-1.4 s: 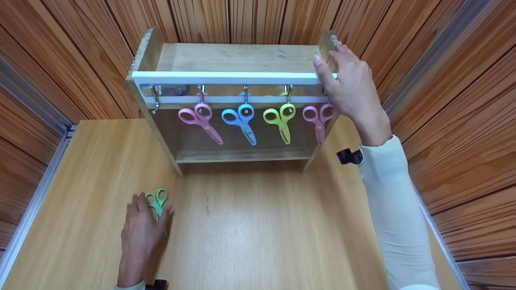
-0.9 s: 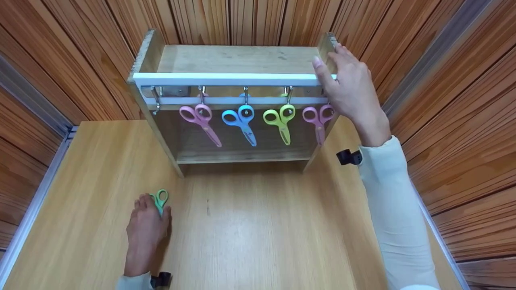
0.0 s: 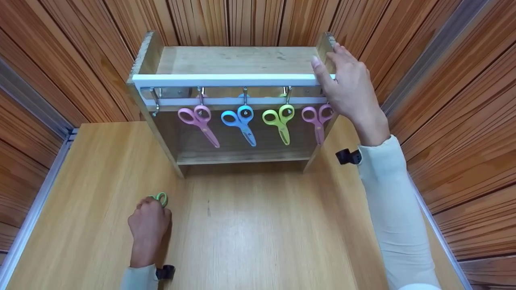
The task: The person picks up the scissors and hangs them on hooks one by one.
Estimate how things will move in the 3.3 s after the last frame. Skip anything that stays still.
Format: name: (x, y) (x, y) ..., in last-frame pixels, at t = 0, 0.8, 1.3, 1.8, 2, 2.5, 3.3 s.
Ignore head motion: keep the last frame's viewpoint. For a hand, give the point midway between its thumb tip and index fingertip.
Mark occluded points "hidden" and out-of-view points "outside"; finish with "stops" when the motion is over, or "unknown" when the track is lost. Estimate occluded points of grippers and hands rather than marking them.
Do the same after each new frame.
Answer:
green scissors: (161, 205) (157, 202) (162, 193) (164, 172) (168, 161) (158, 139) (159, 130)
left hand: (159, 209) (162, 203) (169, 193) (173, 167) (177, 157) (170, 136) (170, 127)

